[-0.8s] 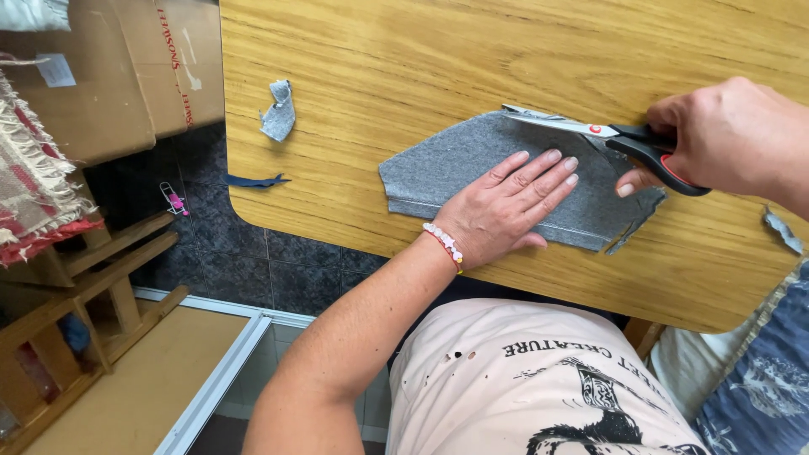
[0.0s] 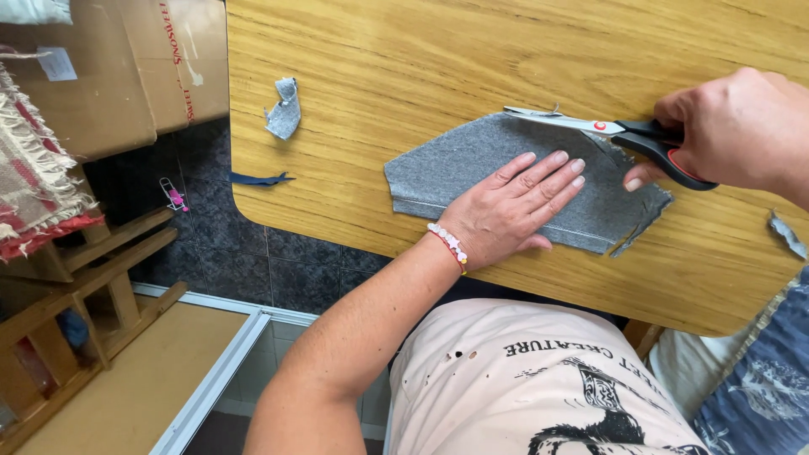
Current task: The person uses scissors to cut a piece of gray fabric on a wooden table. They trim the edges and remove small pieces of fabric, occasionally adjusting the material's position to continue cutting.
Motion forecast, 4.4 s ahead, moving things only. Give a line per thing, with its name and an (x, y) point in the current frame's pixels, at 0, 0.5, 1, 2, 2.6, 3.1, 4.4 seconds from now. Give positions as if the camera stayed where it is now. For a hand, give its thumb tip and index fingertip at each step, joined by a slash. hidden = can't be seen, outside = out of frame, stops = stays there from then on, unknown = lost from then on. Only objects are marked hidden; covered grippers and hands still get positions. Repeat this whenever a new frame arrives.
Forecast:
black and red handled scissors: (611, 129) (606, 127) (627, 101) (655, 245) (633, 249) (617, 220) (626, 225)
large gray fabric piece: (518, 178) (517, 178) (518, 179) (513, 188) (497, 193) (493, 189) (505, 196)
left hand: (546, 244)/(582, 181) (546, 244)/(582, 181) (545, 245)/(582, 182) (518, 239)/(559, 143) (529, 245)/(554, 148) (529, 246)/(545, 150) (527, 162)/(549, 139)
right hand: (627, 184)/(687, 145) (630, 174)/(672, 136) (624, 166)/(693, 146) (639, 296)/(693, 298) (614, 294)/(660, 291) (598, 267)/(647, 265) (610, 277)/(662, 270)

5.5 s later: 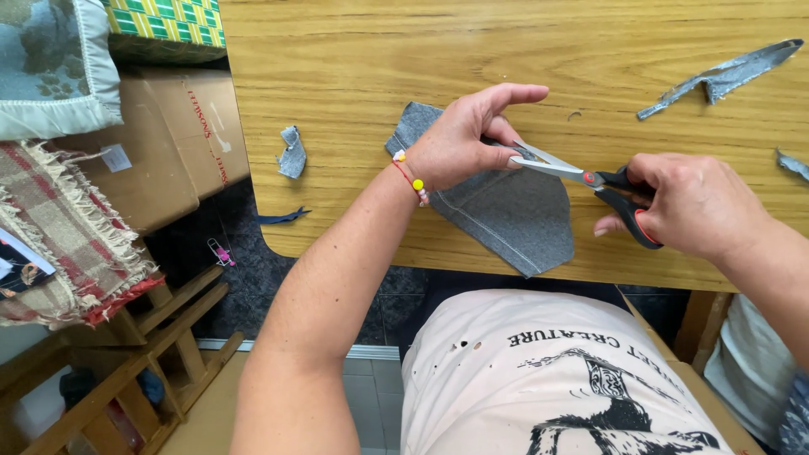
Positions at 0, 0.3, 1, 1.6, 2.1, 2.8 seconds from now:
black and red handled scissors: (594, 181) (588, 180) (586, 175) (583, 172) (582, 171) (576, 173)
left hand: (515, 167)/(544, 94) (515, 165)/(540, 86) (517, 167)/(532, 77) stops
right hand: (598, 228)/(648, 200) (590, 229)/(637, 200) (587, 224)/(633, 199) (586, 220)/(641, 195) (582, 218)/(637, 192) (578, 215)/(633, 193)

